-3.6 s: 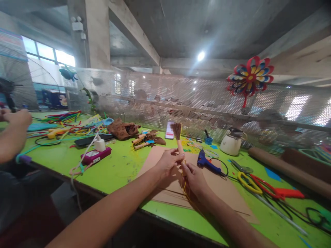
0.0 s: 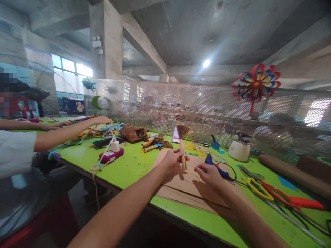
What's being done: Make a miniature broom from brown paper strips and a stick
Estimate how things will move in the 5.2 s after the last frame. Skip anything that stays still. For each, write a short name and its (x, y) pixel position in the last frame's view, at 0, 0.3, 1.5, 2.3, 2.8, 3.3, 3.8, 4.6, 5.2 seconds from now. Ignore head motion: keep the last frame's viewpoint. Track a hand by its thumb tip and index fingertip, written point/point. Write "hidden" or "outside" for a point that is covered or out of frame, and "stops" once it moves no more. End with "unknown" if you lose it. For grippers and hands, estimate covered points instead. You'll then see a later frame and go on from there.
miniature brown paper broom: (182, 147) (182, 147) (206, 149) (207, 154) (190, 148) stops
left hand: (186, 150)/(186, 154) (187, 151)/(186, 154) (199, 165)/(196, 161) (202, 164)/(199, 171) (193, 154)/(195, 159) (188, 150)/(188, 154) (189, 152)/(192, 157) stops
right hand: (196, 169)/(198, 176) (198, 167)/(198, 172) (198, 160)/(195, 162) (202, 157)/(203, 168) (201, 159)/(198, 163) (190, 173)/(187, 173) (191, 169)/(187, 166) (192, 171)/(194, 175) (193, 178)/(193, 183)

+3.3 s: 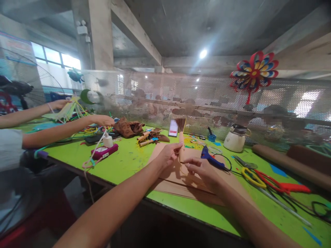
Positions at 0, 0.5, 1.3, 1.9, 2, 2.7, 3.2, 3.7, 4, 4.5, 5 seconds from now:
miniature brown paper broom: (182, 140) (184, 142) (182, 140) (184, 140) (184, 140) (204, 150) (199, 146) (199, 146) (189, 143) (177, 136) (170, 136)
left hand: (184, 144)/(184, 147) (185, 145)/(188, 150) (186, 145)/(185, 149) (187, 147)/(186, 150) (188, 147)/(186, 150) (199, 163)/(195, 167) (196, 156)/(192, 160) (196, 156)/(195, 159) (190, 150)/(191, 151) (182, 139)/(180, 141) (174, 137)/(173, 140)
right hand: (186, 166)/(183, 166) (187, 162)/(183, 160) (188, 164)/(189, 168) (189, 171)/(188, 175) (190, 167)/(188, 170) (213, 141)/(213, 149) (210, 143)/(208, 150) (211, 143)/(207, 149) (194, 153)/(192, 153) (183, 167)/(178, 164) (184, 169)/(180, 177)

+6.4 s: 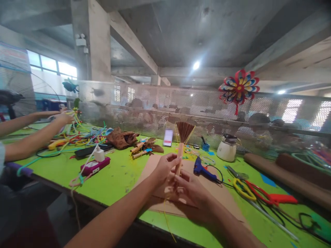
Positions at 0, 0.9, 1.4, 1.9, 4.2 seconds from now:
miniature brown paper broom: (180, 150) (172, 151) (169, 148) (174, 146) (157, 159)
left hand: (182, 159)/(181, 161) (176, 153)/(174, 158) (171, 152)/(170, 156) (175, 152)/(175, 157) (156, 162)/(152, 165)
right hand: (176, 178)/(171, 174) (169, 189)/(161, 201) unknown

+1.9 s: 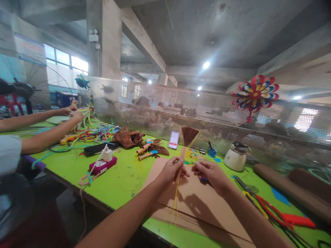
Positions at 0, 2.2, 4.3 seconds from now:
miniature brown paper broom: (183, 154) (161, 163) hidden
folded stack of large brown paper sheets: (297, 191) (297, 191) outside
left hand: (184, 160)/(184, 165) (162, 166)/(158, 168) unknown
right hand: (194, 164)/(193, 172) outside outside

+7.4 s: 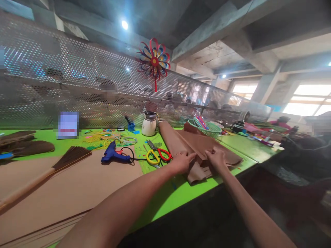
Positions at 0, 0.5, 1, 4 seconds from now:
folded stack of large brown paper sheets: (198, 152) (198, 151) (198, 153) (190, 155)
left hand: (193, 163)/(196, 154) (196, 154)/(199, 146) (191, 154)/(187, 148) (157, 155)/(157, 154)

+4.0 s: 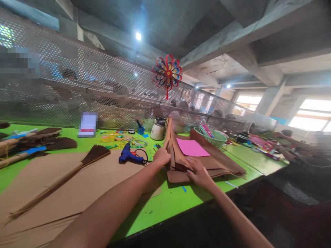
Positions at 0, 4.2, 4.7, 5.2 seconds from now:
pink paper sheet: (192, 147) (175, 143) stops
left hand: (168, 158)/(167, 157) (171, 147)/(171, 146) (169, 144)/(169, 145) (167, 144)/(165, 145)
right hand: (190, 170)/(185, 159) (216, 172)/(213, 165) (218, 142)/(218, 145) (221, 158)/(217, 155)

